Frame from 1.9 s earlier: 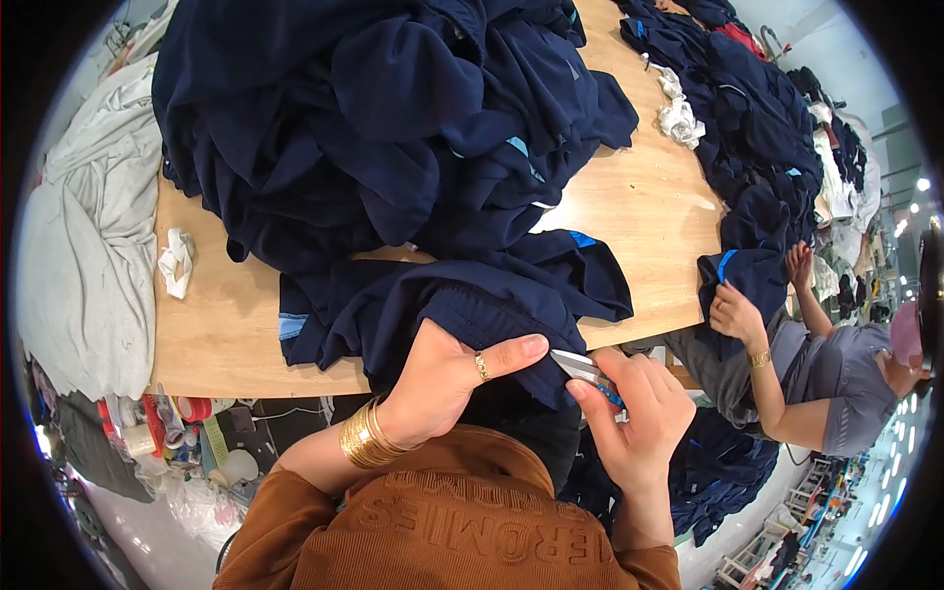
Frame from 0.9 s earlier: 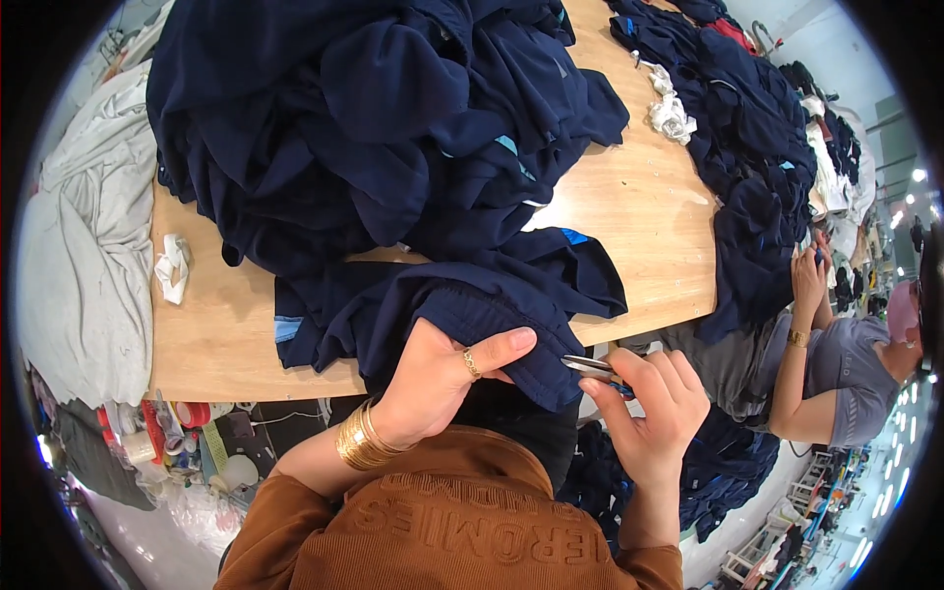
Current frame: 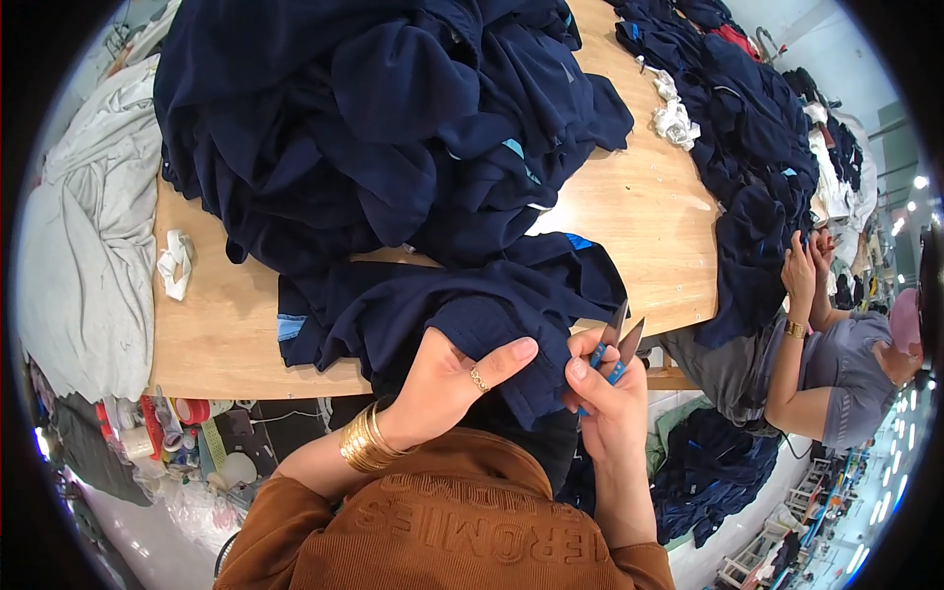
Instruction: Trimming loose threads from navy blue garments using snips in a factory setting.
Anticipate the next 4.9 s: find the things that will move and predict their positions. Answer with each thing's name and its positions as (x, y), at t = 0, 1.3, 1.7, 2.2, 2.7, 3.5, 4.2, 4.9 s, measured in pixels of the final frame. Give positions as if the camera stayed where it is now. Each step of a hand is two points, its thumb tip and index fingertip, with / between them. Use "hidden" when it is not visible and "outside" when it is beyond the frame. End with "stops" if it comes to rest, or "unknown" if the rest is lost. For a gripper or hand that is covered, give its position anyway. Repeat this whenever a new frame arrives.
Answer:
blue-handled thread snips: (608, 361) (656, 365) (571, 425) (581, 413) (606, 391) (615, 400) (617, 398) (619, 392)
left hand: (533, 357)/(532, 335) (534, 352)/(534, 347) (535, 342)/(531, 344) (532, 342)/(532, 343) (547, 353)/(549, 340) (542, 341)/(550, 337) (544, 342)/(549, 338) (547, 335)/(562, 338)
right hand: (565, 360)/(571, 354) (625, 349)/(607, 343) (548, 403)/(526, 447) (579, 387)/(539, 435) (567, 356)/(581, 347) (588, 387)/(581, 392) (582, 392)/(575, 400) (583, 396)/(617, 379)

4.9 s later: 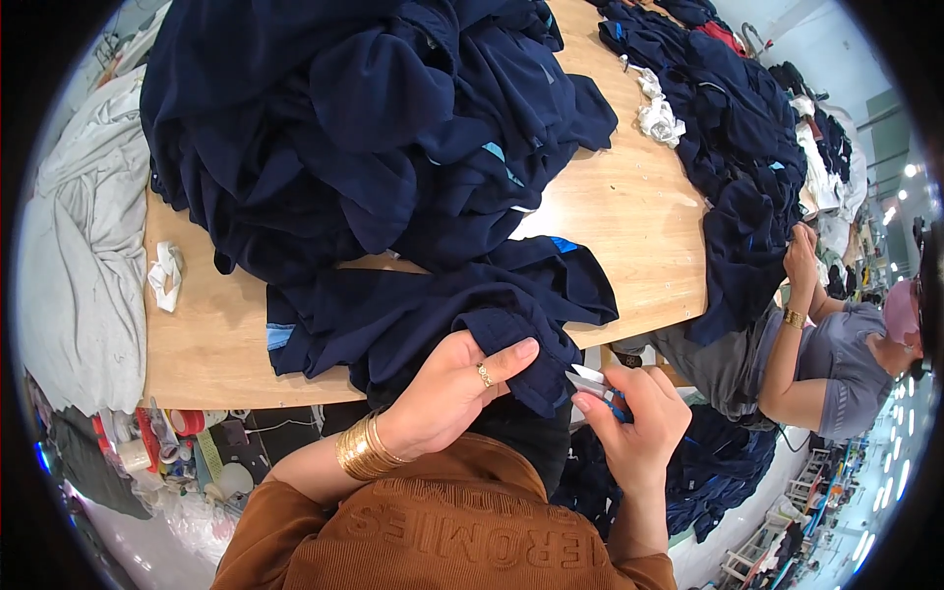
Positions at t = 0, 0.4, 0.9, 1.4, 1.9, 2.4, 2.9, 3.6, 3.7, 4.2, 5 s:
blue-handled thread snips: (606, 392) (599, 383) (598, 383) (635, 365) (641, 373) (616, 400) (634, 372) (604, 384) (604, 384) (624, 387) (591, 397)
navy track pants with blue trim: (457, 320) (460, 317) (458, 319) (457, 320) (458, 318) (465, 316) (473, 320) (482, 317) (480, 316) (478, 316) (472, 317)
left hand: (529, 338)/(546, 340) (535, 338)/(546, 343) (540, 345)/(552, 348) (526, 333)/(549, 344) (489, 304)/(537, 341) (510, 317)/(549, 339) (534, 356)/(546, 339) (535, 355)/(543, 336) (533, 356)/(544, 336) (542, 350)/(547, 344) (544, 354)/(547, 339)
right hand: (570, 398)/(603, 379) (567, 388)/(601, 374) (569, 386)/(600, 372) (594, 367)/(618, 350) (601, 354)/(605, 343) (579, 366)/(586, 356) (605, 360)/(620, 342) (577, 385)/(602, 367) (577, 385)/(602, 367) (592, 381)/(613, 370) (567, 395)/(591, 381)

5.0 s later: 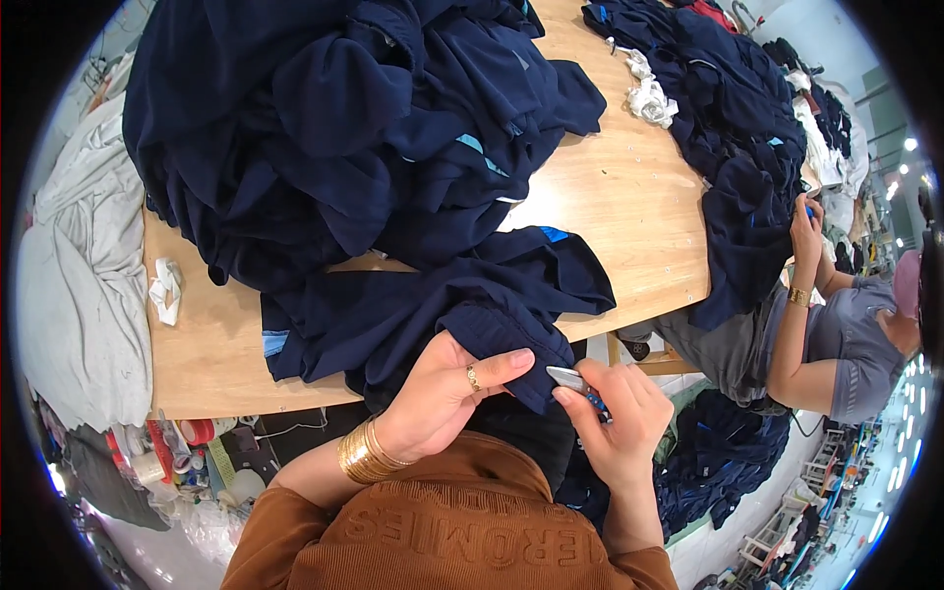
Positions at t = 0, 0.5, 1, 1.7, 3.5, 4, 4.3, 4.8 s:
blue-handled thread snips: (584, 391) (620, 377) (590, 411) (598, 412) (743, 255) (855, 249) (863, 264) (863, 272)
navy track pants with blue trim: (453, 313) (453, 312) (454, 315) (456, 317) (584, 289) (547, 251) (556, 278) (571, 291)
left hand: (529, 347)/(533, 332) (535, 368)/(536, 337) (540, 378)/(541, 350) (542, 385)/(544, 353) (377, 239)/(419, 205) (203, 145)/(226, 126) (195, 150)/(217, 129) (197, 154)/(220, 135)
right hand: (559, 389)/(583, 374) (582, 378)/(610, 360) (554, 381)/(565, 356) (560, 372)/(565, 362) (715, 268)/(720, 221) (820, 269)/(828, 245) (828, 281)/(837, 255) (828, 294)/(837, 263)

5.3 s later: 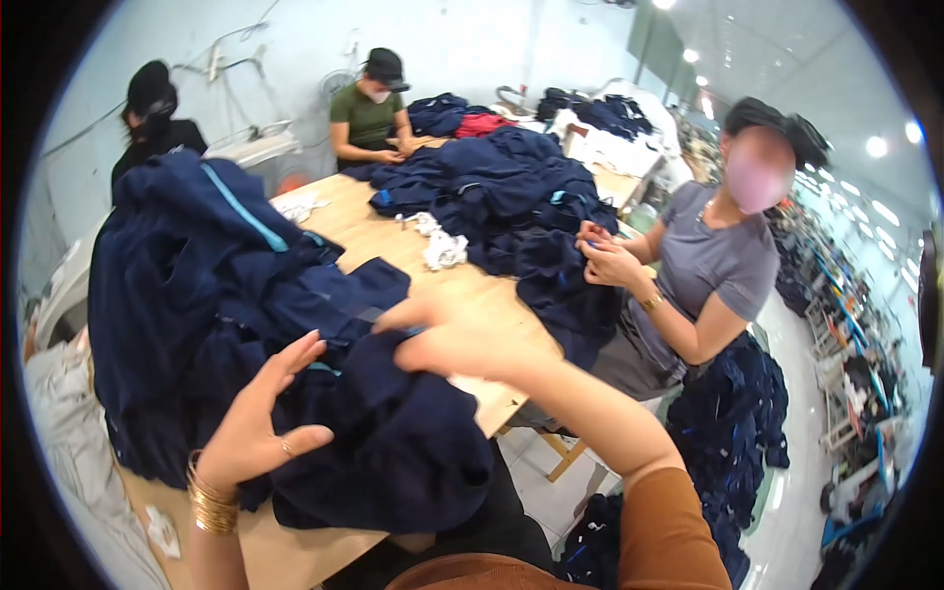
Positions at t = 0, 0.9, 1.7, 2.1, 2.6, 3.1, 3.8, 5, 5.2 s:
blue-handled thread snips: (376, 316) (554, 264) (428, 308) (552, 257) (558, 267) (414, 337) (545, 268) (458, 362) (458, 363)
navy track pants with blue trim: (391, 440) (333, 406) (365, 427) (346, 381) (346, 401) (375, 462) (357, 399) (391, 495) (405, 500)
left hand: (323, 428)/(317, 359) (164, 366)/(177, 375) (348, 361)/(335, 372) (190, 342)/(191, 354) (176, 360)/(181, 356) (376, 411)/(359, 378) (221, 359)/(230, 382) (346, 491)/(351, 488) (355, 518)/(357, 509)
right hand: (415, 357)/(393, 344) (546, 293)/(540, 281) (425, 325)/(410, 314) (544, 283)/(533, 279) (552, 296)/(540, 287) (425, 349)/(415, 343) (542, 295)/(536, 292) (454, 374)/(459, 351) (421, 446)/(422, 428)

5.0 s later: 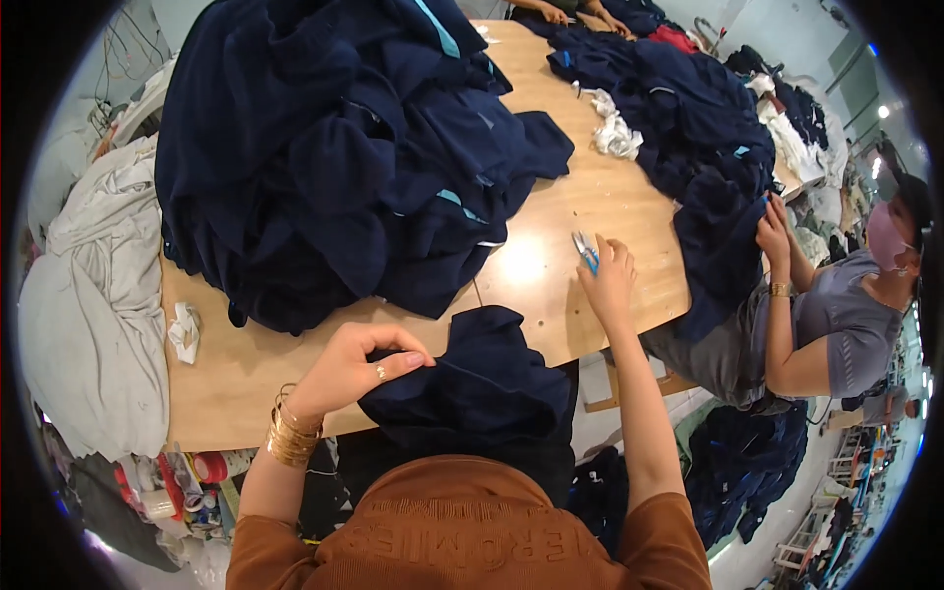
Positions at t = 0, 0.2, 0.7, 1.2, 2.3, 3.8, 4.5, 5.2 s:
blue-handled thread snips: (588, 257) (590, 259) (590, 259) (590, 259) (590, 259) (590, 259) (594, 262) (551, 349)
navy track pants with blue trim: (472, 386) (474, 388) (439, 295) (446, 334) (459, 343) (448, 344) (449, 337) (440, 324)
left hand: (420, 363)/(427, 360) (417, 400)/(424, 390) (223, 315)/(215, 292) (454, 358)/(459, 346) (410, 310)/(424, 311) (477, 343)/(469, 328) (496, 333)/(500, 340) (502, 339)/(502, 338)
right hand: (577, 267)/(593, 246) (511, 330)/(520, 309) (692, 309)/(689, 285) (477, 357)/(468, 312) (573, 300)/(564, 318) (571, 324)/(582, 332) (596, 263)/(599, 260) (536, 360)/(556, 345)

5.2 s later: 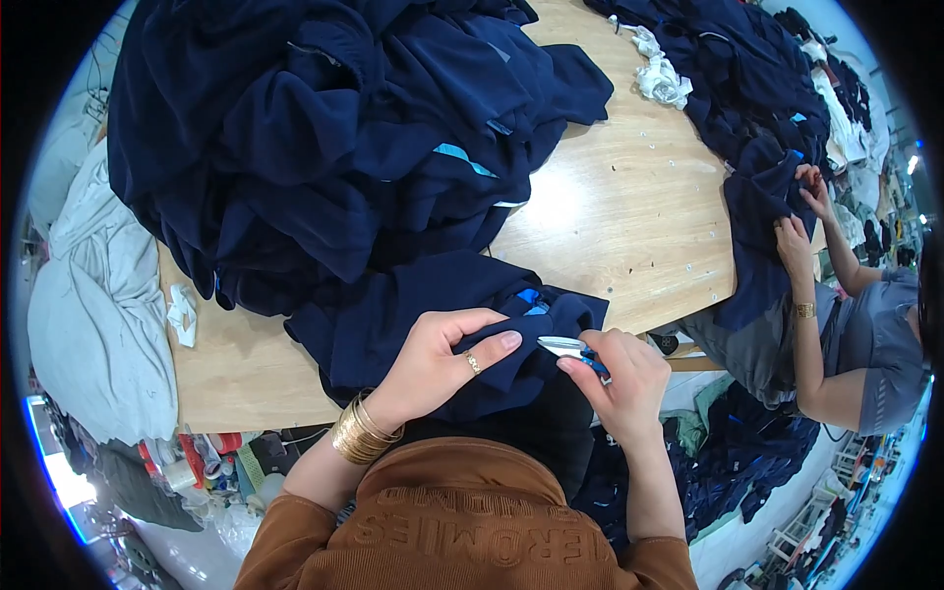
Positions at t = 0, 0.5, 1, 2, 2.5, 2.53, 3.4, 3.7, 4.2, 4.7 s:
blue-handled thread snips: (578, 353) (576, 352) (573, 352) (574, 357) (605, 338) (603, 335) (546, 417) (561, 420) (612, 359) (610, 350)
navy track pants with blue trim: (443, 317) (443, 317) (443, 316) (440, 318) (437, 316) (437, 315) (424, 327) (426, 326) (433, 334) (452, 329)
left hand: (517, 341)/(519, 333) (521, 341)/(523, 333) (521, 344)/(523, 335) (516, 329)/(532, 329) (519, 341)/(533, 343) (520, 346)/(532, 348) (491, 325)/(520, 345) (484, 336)/(515, 323) (429, 310)/(460, 298) (382, 303)/(419, 300)

